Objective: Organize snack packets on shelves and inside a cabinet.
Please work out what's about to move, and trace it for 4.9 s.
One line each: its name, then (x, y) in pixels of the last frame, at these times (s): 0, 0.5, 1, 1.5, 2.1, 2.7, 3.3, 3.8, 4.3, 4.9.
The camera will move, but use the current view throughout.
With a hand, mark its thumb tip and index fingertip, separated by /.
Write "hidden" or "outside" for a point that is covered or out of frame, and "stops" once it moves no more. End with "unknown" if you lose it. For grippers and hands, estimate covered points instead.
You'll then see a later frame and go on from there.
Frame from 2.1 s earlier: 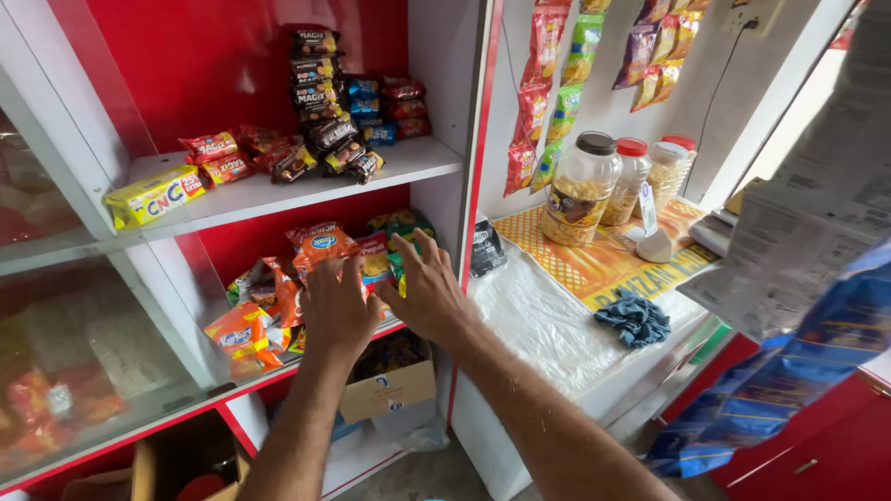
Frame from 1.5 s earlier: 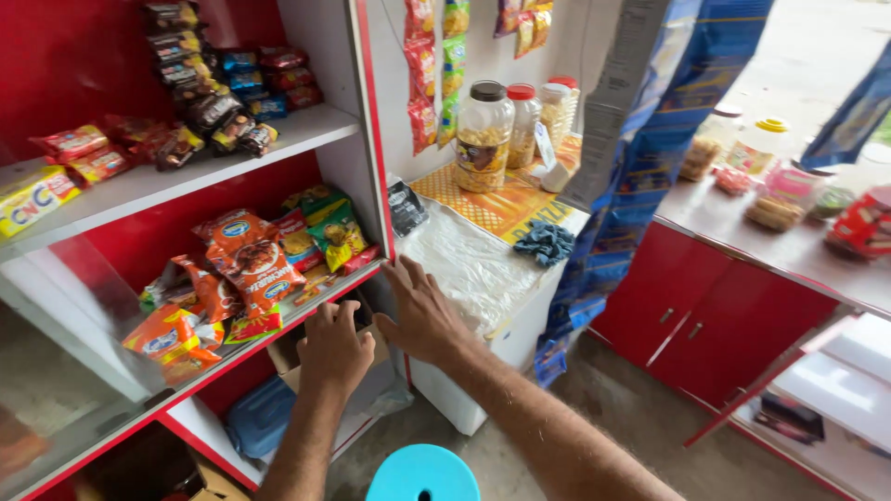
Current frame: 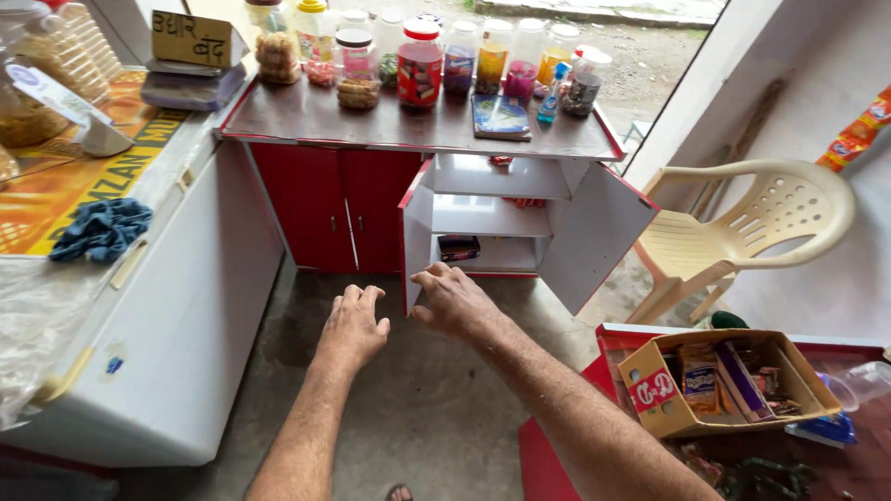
left hand: (386, 324)/(378, 293) (431, 256)/(428, 231) (440, 204)/(436, 181) (452, 188)/(449, 169) (456, 203)/(454, 191) (458, 194)/(451, 185) (461, 198)/(448, 185) (460, 194)/(449, 181) (457, 193)/(449, 184) (451, 179)/(443, 171)
right hand: (416, 314)/(415, 276) (456, 249)/(461, 214) (449, 198)/(456, 166) (463, 188)/(469, 162) (466, 204)/(472, 191) (470, 197)/(479, 190) (465, 198)/(474, 191) (465, 195)/(473, 188) (465, 193)/(470, 186) (461, 181)/(464, 176)

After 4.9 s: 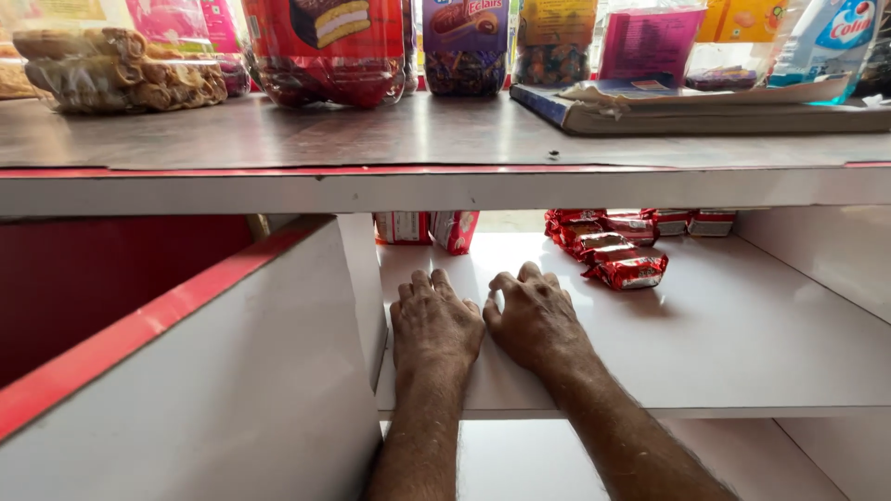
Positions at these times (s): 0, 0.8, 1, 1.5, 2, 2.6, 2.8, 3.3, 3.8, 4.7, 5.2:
red Mawa Toast pack: (454, 230) (454, 230) (454, 230) (454, 230) (454, 230) (454, 230) (454, 230) (454, 230) (467, 219) (475, 221) (484, 225)
left hand: (460, 302)/(436, 284) (480, 310)/(448, 287) (472, 302)/(445, 284) (484, 308)/(448, 290) (474, 308)/(438, 279) (443, 265)/(414, 247) (443, 258)/(422, 241) (431, 248)/(413, 242) (435, 252)/(427, 249) (447, 252)/(428, 242) (438, 242)/(427, 236)
right hand: (489, 304)/(497, 291) (486, 315)/(505, 304) (487, 312)/(504, 304) (492, 312)/(499, 297) (482, 311)/(498, 281) (449, 279)/(486, 238) (443, 262)/(484, 228) (453, 235)/(480, 214) (447, 228)/(483, 208) (444, 227)/(443, 220) (480, 214)/(490, 200)

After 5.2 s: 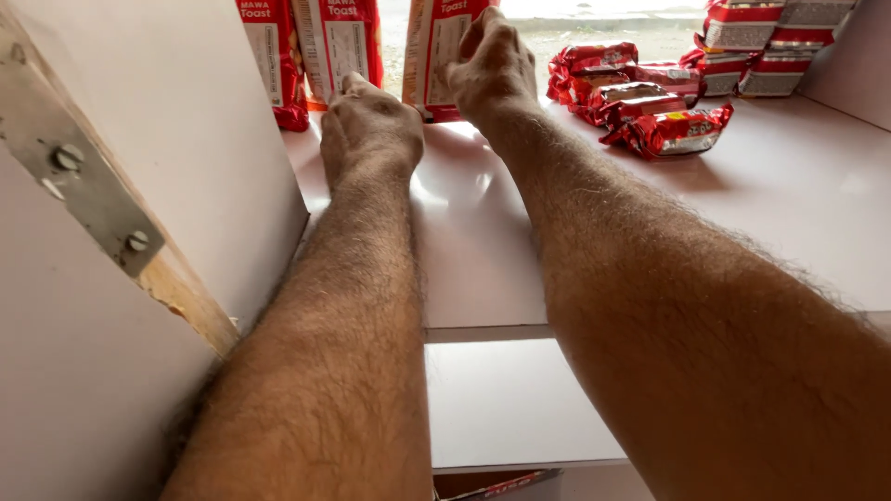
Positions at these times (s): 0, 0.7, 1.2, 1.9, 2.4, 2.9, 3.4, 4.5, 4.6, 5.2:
red Mawa Toast pack: (443, 56) (427, 60) (380, 39) (340, 23) (303, 26) (304, 34) stops
left hand: (380, 104)/(368, 100) (385, 70)/(371, 77) (365, 88)/(310, 72) (333, 96)/(280, 66) (328, 91)/(288, 89) (336, 88)/(281, 76) (345, 92)/(292, 78) (449, 215)/(406, 179) (453, 215)/(402, 180) (456, 225)/(412, 182)
right hand: (450, 71)/(464, 46) (452, 61)/(463, 28) (406, 103)/(428, 71) (368, 116)/(396, 59) (360, 128)/(376, 63) (365, 96)/(356, 86) (377, 133)/(388, 102) (506, 217)/(512, 175) (489, 221)/(516, 158) (483, 217)/(515, 175)

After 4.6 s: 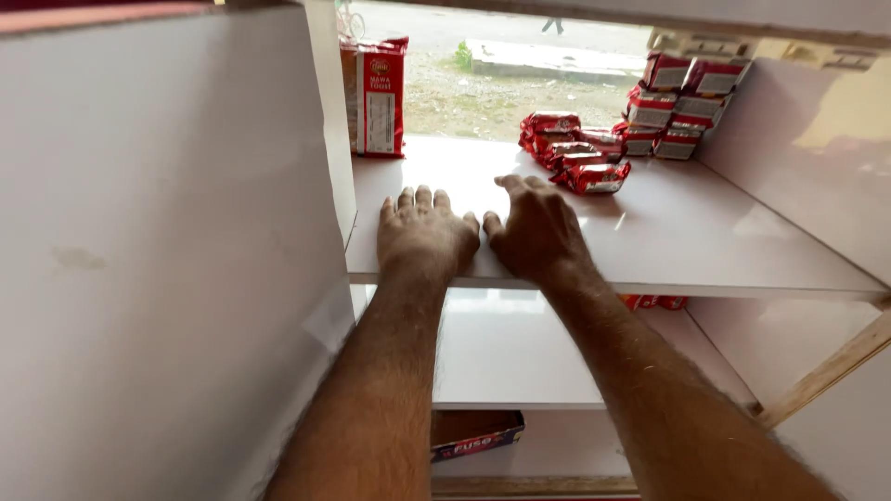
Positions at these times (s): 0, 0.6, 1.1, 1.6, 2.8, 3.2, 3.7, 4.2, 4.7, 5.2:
small red biscuit packet: (594, 178) (594, 178) (594, 178) (594, 178) (594, 178) (594, 178) (594, 178) (592, 165) (581, 165) (572, 172)
left hand: (469, 212)/(435, 190) (473, 216)/(445, 192) (473, 223)/(457, 197) (497, 234)/(490, 198) (519, 215)/(508, 189) (528, 213)/(509, 188) (530, 215)/(517, 182) (567, 188)/(520, 149) (568, 194)/(547, 152) (565, 203)/(543, 158)
right hand: (487, 218)/(504, 182) (484, 215)/(503, 191) (515, 213)/(520, 205) (522, 205)/(532, 200) (534, 199)/(540, 181) (550, 205)/(580, 152) (554, 203)/(582, 157) (569, 188)/(595, 161) (572, 190)/(584, 156) (569, 194)/(585, 164)

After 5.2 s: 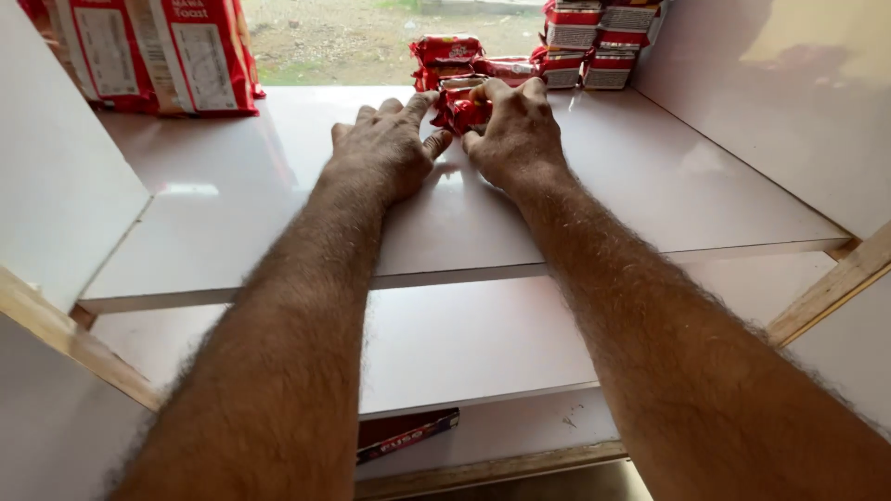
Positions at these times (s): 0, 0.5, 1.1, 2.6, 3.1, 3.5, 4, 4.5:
small red biscuit packet: (468, 113) (472, 102) (500, 100) (503, 50) (498, 46) (495, 44) (496, 33) (499, 29)
left hand: (458, 155)/(429, 98) (466, 154)/(424, 89) (472, 126)/(445, 82) (473, 121)/(451, 77) (472, 115)/(462, 73) (461, 118)/(456, 85) stops
right hand: (467, 142)/(483, 101) (464, 133)/(483, 88) (488, 128)/(511, 87) (498, 61)/(510, 23) (493, 58)/(499, 18) (496, 57)/(501, 36) (478, 59)/(492, 53) (482, 50)/(499, 55)

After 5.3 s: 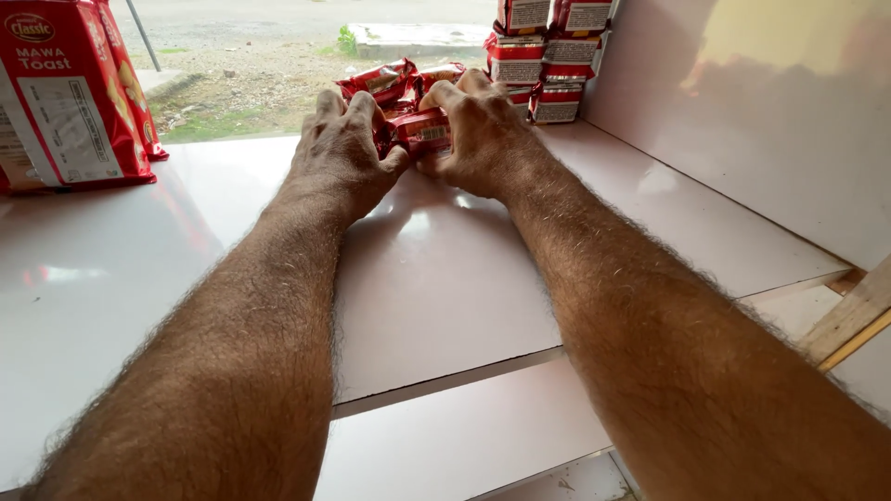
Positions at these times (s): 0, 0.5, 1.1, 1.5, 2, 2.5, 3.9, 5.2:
small red biscuit packet: (420, 132) (420, 123) (435, 97) (421, 93) (435, 102) (431, 97) stops
left hand: (404, 159)/(375, 129) (411, 149)/(368, 104) (402, 146)/(379, 121) (401, 147)/(376, 150) (368, 145)/(356, 128) (387, 163)/(355, 121) (391, 157)/(340, 105) (387, 154)/(338, 107)
right hand: (425, 168)/(433, 109) (410, 159)/(430, 105) (424, 122)/(443, 78) (419, 121)/(442, 86) (435, 130)/(448, 55) (468, 89)/(443, 50) (461, 123)/(439, 67) (459, 110)/(446, 62)

